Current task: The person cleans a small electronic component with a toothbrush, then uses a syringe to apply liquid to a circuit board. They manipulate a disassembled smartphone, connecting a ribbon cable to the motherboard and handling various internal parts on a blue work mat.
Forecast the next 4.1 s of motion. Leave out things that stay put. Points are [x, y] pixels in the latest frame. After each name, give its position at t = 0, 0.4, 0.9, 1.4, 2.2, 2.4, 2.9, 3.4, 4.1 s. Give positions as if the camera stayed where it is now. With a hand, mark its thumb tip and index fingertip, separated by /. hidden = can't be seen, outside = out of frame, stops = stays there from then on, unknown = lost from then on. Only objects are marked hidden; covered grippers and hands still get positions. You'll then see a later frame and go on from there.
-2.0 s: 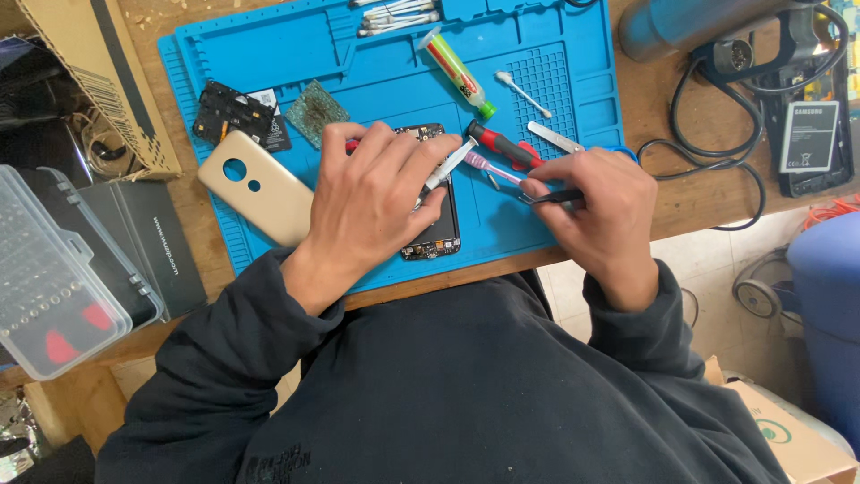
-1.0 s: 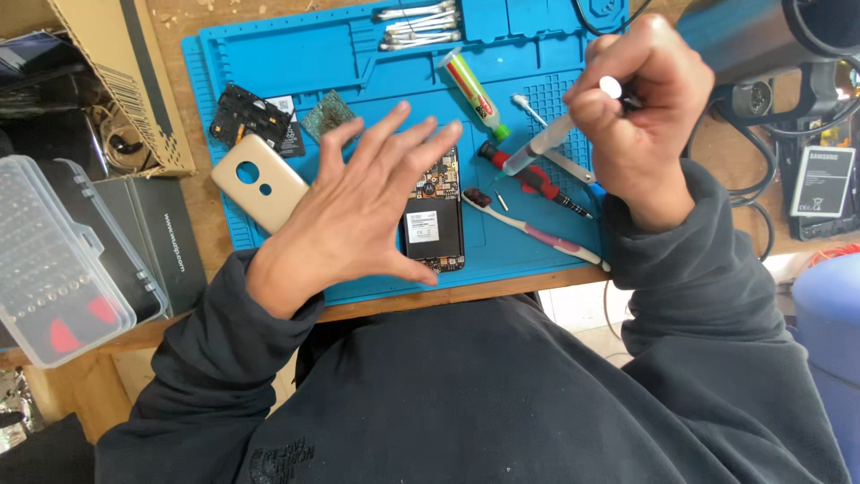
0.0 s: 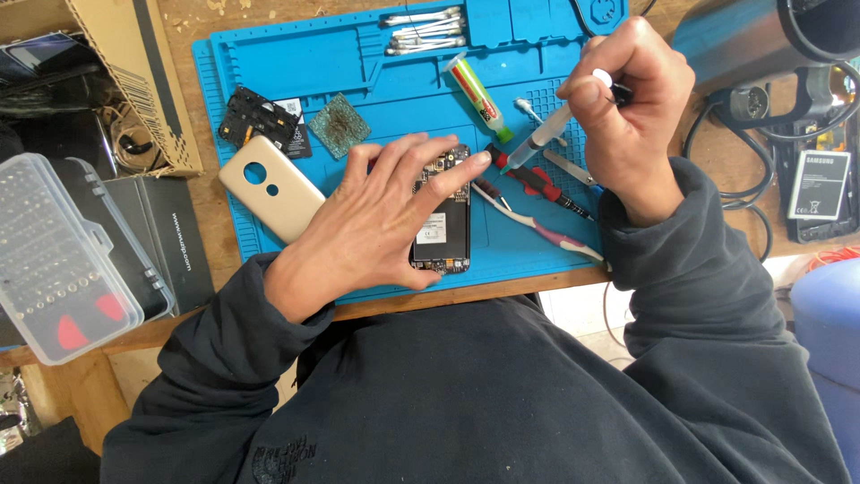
opened smartphone: [441, 211] [416, 164] [317, 107] [274, 103] [292, 127] [358, 150] [418, 124] [387, 145] [363, 116]
clear syringe with green needle: [544, 133] [550, 131] [487, 120] [464, 145] [420, 230] stops
black curved tweezers: [621, 94] [625, 87] [572, 109] [501, 203] [491, 188] [491, 170] [489, 129] [458, 184] [448, 187]
left hand: [439, 281]/[479, 157] [431, 253]/[421, 101] [215, 146]/[329, 17] [159, 159]/[290, 10] [205, 197]/[301, 31] [345, 270]/[348, 70] [366, 216]/[294, 52] [306, 82]/[410, 29] [282, 82]/[420, 37]
right hand: [583, 92]/[580, 83] [591, 89]/[583, 81] [517, 107]/[532, 111] [458, 181]/[483, 190] [460, 225]/[450, 184] [480, 198]/[442, 135] [449, 150]/[450, 118] [420, 205]/[393, 192] [425, 209]/[397, 203]

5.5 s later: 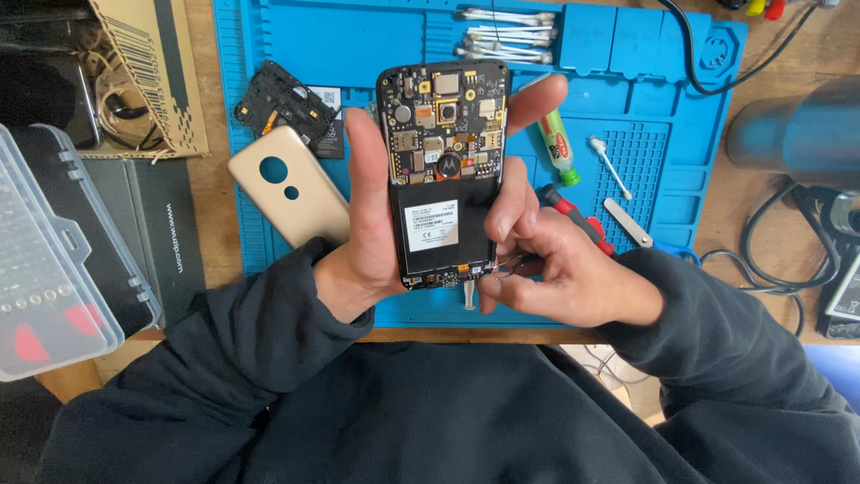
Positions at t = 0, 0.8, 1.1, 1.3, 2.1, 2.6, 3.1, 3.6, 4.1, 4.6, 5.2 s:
black curved tweezers: [521, 263] [525, 265] [528, 266] [527, 267] [526, 293] [514, 302] [515, 305] [514, 305] [503, 312] [508, 305] [528, 352]
left hand: [351, 133]/[553, 86] [348, 127]/[559, 91] [344, 115]/[549, 89] [347, 112]/[544, 85] [354, 112]/[528, 103] [384, 110]/[520, 113] [392, 107]/[513, 116] [395, 105]/[509, 112] [393, 115]/[496, 111] [395, 116]/[507, 117] [372, 100]/[523, 100]
right hand: [482, 284]/[494, 269] [481, 290]/[465, 269] [488, 291]/[473, 278] [491, 291]/[473, 273] [492, 288]/[504, 275] [485, 287]/[483, 254] [487, 273]/[483, 253] [493, 260]/[482, 251] [487, 268]/[474, 261] [491, 255]/[487, 253] [488, 348]/[476, 287]

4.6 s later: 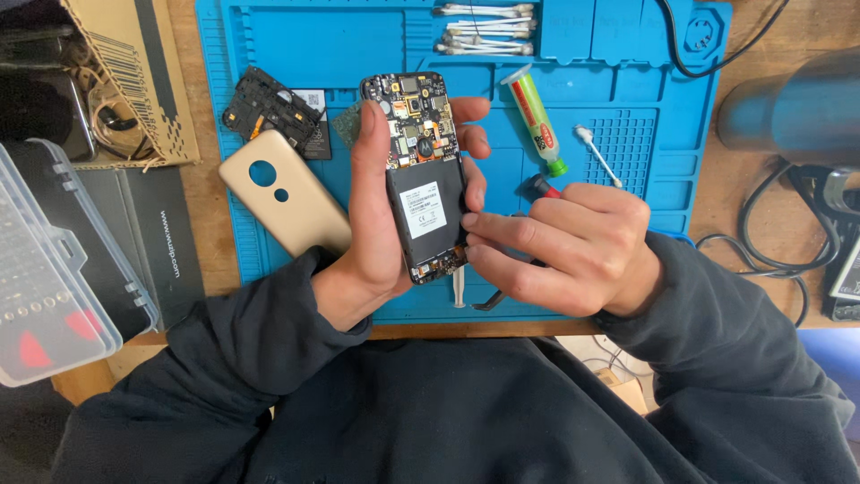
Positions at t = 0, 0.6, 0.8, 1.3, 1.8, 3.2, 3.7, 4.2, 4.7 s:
opened smartphone: [418, 176] [420, 175] [423, 174] [425, 177] [424, 176] [375, 214] [386, 251] [397, 246] [402, 243]
black curved tweezers: [493, 298] [513, 344] [514, 344] [518, 350] [518, 339] [528, 288] [527, 286] [500, 289] [484, 292]
left hand: [369, 116]/[484, 111] [346, 101]/[498, 93] [343, 113]/[506, 84] [345, 112]/[512, 88] [349, 107]/[517, 85] [293, 339]/[379, 104] [339, 401]/[382, 132] [390, 378]/[399, 140] [399, 360]/[400, 133]
right hand: [475, 249]/[471, 247] [474, 342]/[460, 281] [468, 344]/[457, 283] [474, 351]/[450, 290] [476, 337]/[449, 278] [468, 276]/[479, 245] [466, 269]/[467, 236] [467, 264]/[465, 224] [448, 260]/[490, 244]

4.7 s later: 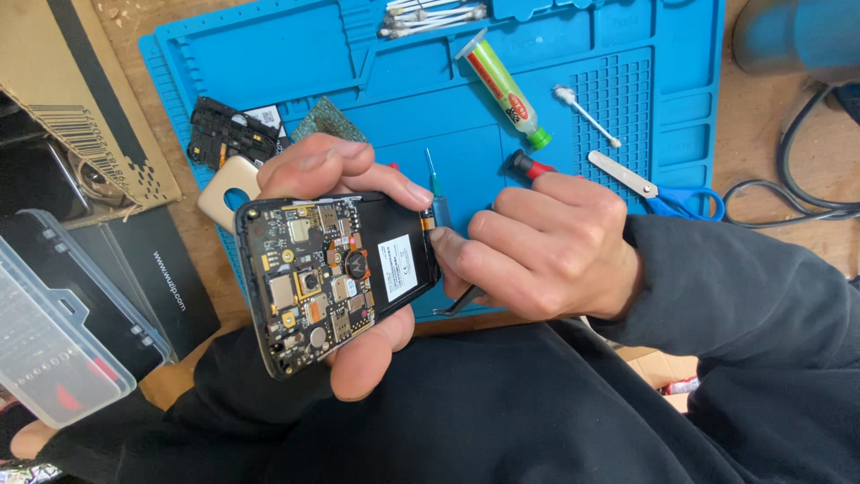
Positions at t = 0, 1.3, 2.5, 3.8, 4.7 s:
opened smartphone: [347, 273] [344, 271] [294, 347] [322, 363] [353, 193]
black curved tweezers: [465, 297] [456, 295] [516, 342] [510, 308] [511, 303]
left hand: [365, 390]/[323, 159] [360, 381]/[345, 166] [310, 474]/[249, 258] [269, 327]/[303, 298] [238, 148]/[419, 85]
right hand: [421, 270]/[467, 245] [420, 265]/[448, 238] [435, 338]/[483, 296] [431, 318]/[484, 287] [443, 301]/[437, 259]

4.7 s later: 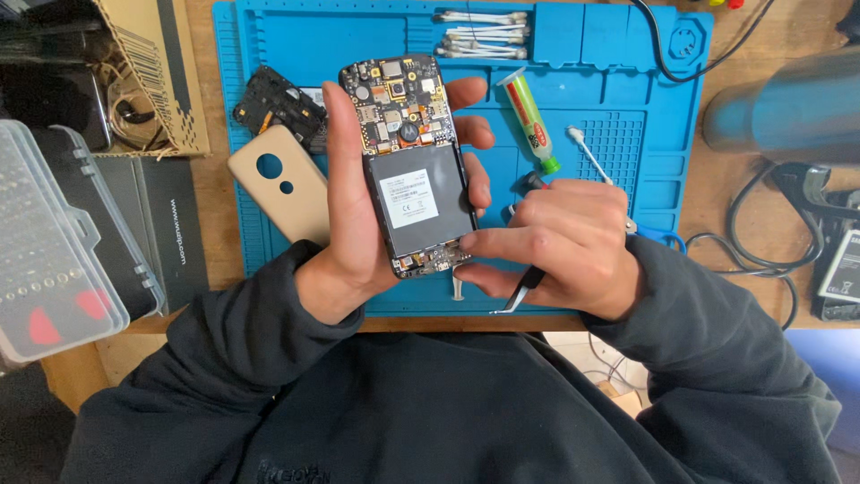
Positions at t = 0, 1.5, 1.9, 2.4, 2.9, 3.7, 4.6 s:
opened smartphone: [410, 164] [416, 170] [408, 167] [346, 199] [320, 278] [340, 275] [344, 279]
black curved tweezers: [525, 285] [524, 289] [516, 296] [527, 225] [488, 254] [475, 262] [473, 270]
left hand: [331, 99]/[481, 88] [362, 104]/[478, 107] [353, 113]/[464, 100] [345, 320]/[328, 104] [375, 422]/[268, 196] [386, 418]/[307, 195] [397, 421]/[314, 200]
right hand: [464, 278]/[465, 238] [464, 274]/[467, 245] [476, 283]/[466, 250] [486, 283]/[494, 199] [487, 270]/[496, 237] [481, 276]/[487, 249] [479, 279]/[491, 259]

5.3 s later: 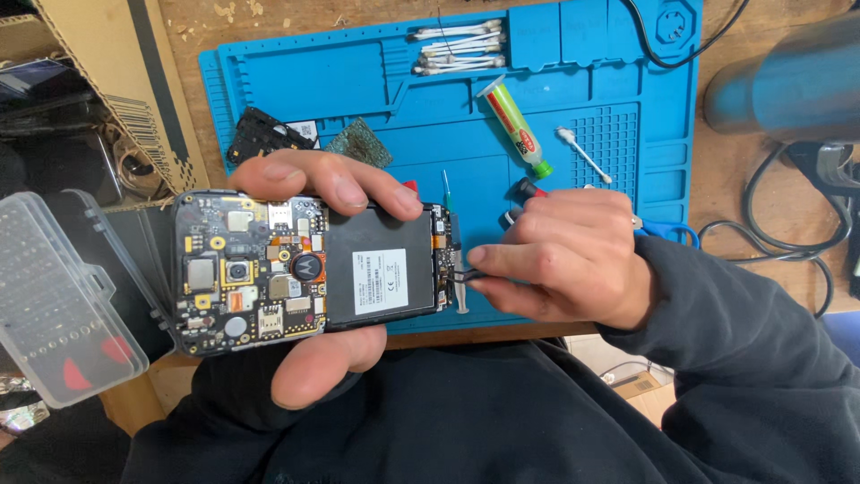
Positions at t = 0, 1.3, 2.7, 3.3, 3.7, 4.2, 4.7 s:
opened smartphone: [316, 269] [348, 212] [379, 208] [377, 202] [377, 202] [374, 196] [368, 199]
black curved tweezers: [472, 276] [468, 299] [463, 265] [461, 279] [460, 288] [459, 281] [465, 270]
left hand: [312, 393]/[288, 183] [251, 227]/[362, 120] [290, 145]/[431, 129] [283, 149]/[418, 121] [287, 142]/[418, 123] [285, 146]/[403, 117] [275, 149]/[402, 119]
right hand: [476, 292]/[475, 255] [473, 309]/[475, 282] [479, 274]/[481, 242] [475, 297]/[479, 263] [471, 306]/[476, 271] [473, 301]/[477, 272] [472, 289]/[484, 257]

